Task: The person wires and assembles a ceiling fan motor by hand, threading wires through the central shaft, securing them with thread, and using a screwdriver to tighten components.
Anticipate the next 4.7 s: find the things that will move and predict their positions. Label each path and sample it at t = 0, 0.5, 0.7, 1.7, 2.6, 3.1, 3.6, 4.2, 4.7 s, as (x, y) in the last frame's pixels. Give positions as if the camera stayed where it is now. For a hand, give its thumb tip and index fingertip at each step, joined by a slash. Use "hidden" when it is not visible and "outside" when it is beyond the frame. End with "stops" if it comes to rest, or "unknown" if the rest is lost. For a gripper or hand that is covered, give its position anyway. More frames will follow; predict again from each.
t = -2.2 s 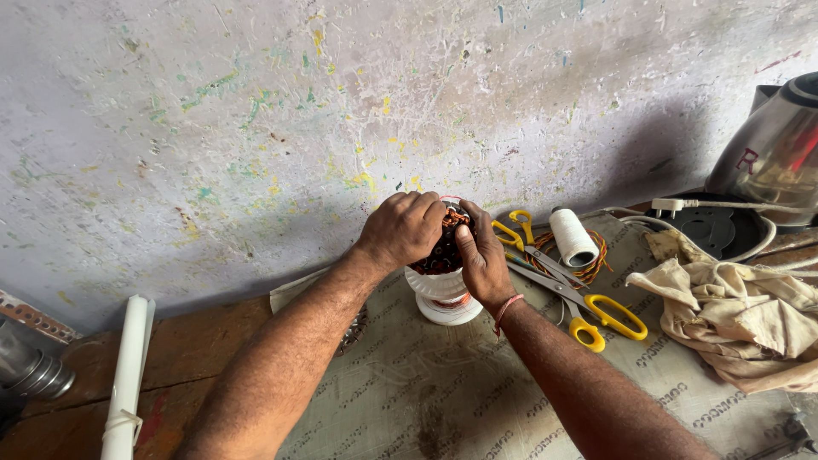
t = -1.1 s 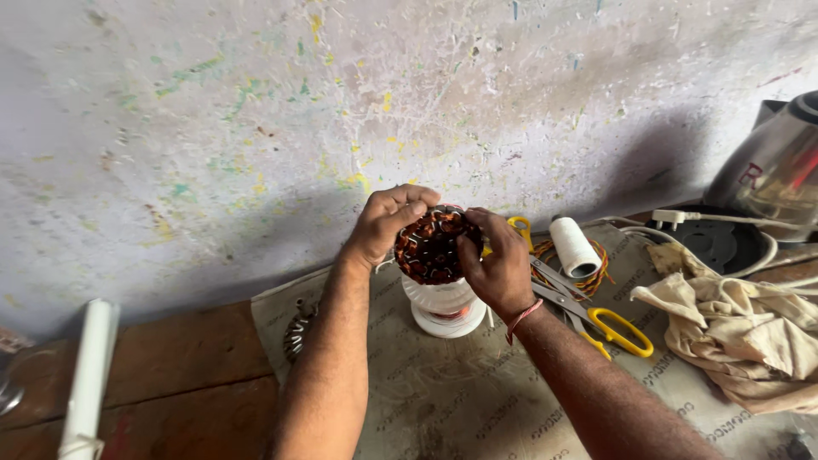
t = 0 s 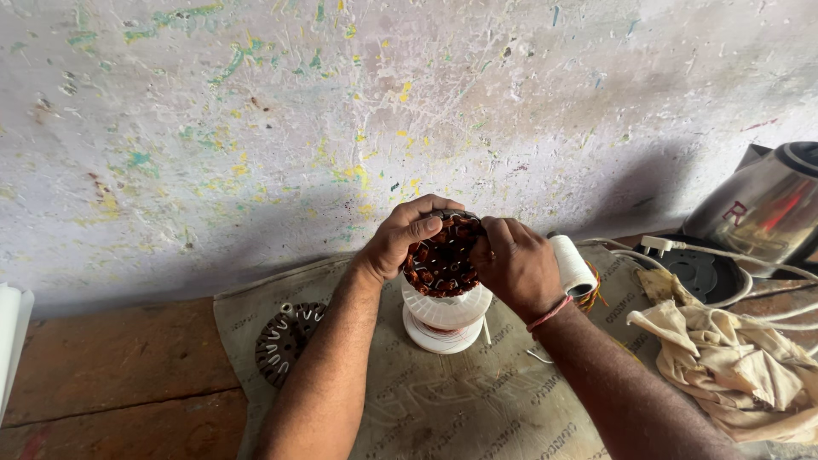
left hand: (438, 222)/(460, 212) (435, 224)/(455, 211) (436, 223)/(455, 211) (434, 225)/(455, 212) (434, 229)/(456, 213) (435, 223)/(456, 209) (460, 221)/(448, 201) (408, 223)/(426, 217) (439, 219)/(462, 216)
right hand: (483, 236)/(485, 225) (477, 236)/(481, 228) (473, 233)/(480, 228) (473, 232)/(484, 238) (476, 235)/(487, 237) (493, 275)/(502, 251) (461, 289)/(476, 246) (463, 271)/(477, 217) (468, 247)/(477, 225)

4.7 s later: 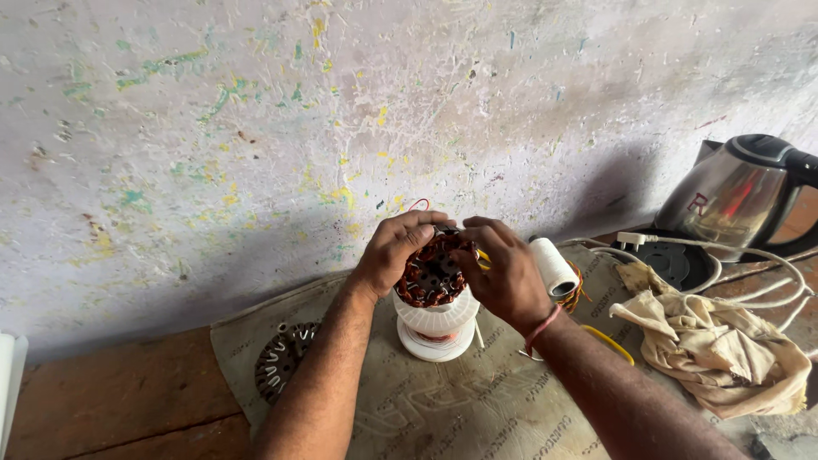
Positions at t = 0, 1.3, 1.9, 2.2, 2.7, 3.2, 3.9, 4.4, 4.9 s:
right hand: (459, 253)/(465, 232) (475, 249)/(476, 237) (468, 248)/(475, 244) (467, 250)/(476, 245) (466, 248)/(474, 247) (462, 242)/(472, 242) (470, 254)/(477, 249) stops

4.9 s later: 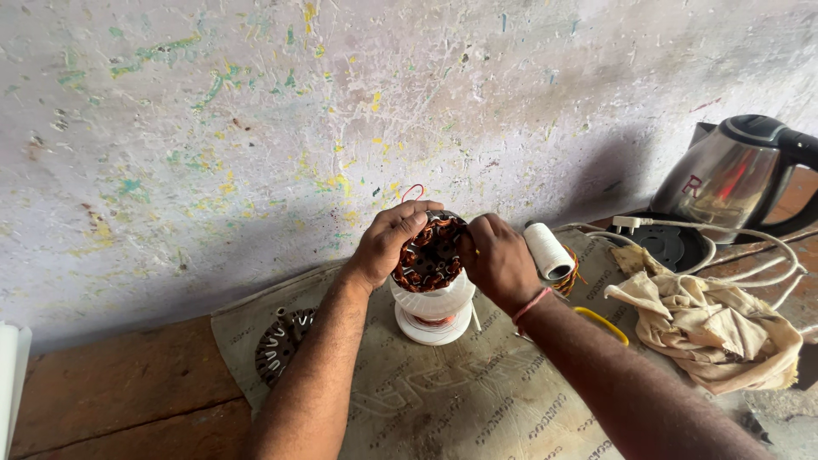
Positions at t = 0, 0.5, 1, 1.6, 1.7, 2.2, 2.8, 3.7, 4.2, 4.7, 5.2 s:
left hand: (424, 217)/(443, 213) (421, 217)/(440, 213) (429, 222)/(444, 216) (402, 250)/(394, 220) (411, 252)/(399, 219) (418, 216)/(439, 205) stops
right hand: (465, 238)/(474, 238) (464, 242)/(472, 237) (461, 291)/(475, 244) (449, 269)/(450, 201) (448, 269)/(446, 201) (465, 263)/(472, 207) (458, 259)/(446, 216) (444, 230)/(451, 228) (461, 234)/(466, 225) (457, 232)/(464, 228) (449, 230)/(462, 234)

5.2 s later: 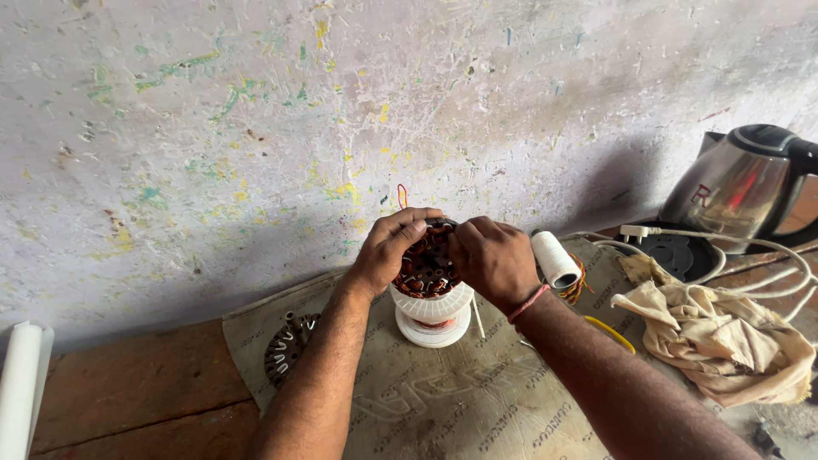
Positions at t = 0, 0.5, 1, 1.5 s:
right hand: (451, 238)/(463, 242) (453, 237)/(462, 242) (470, 245)/(473, 232) (455, 292)/(474, 245)

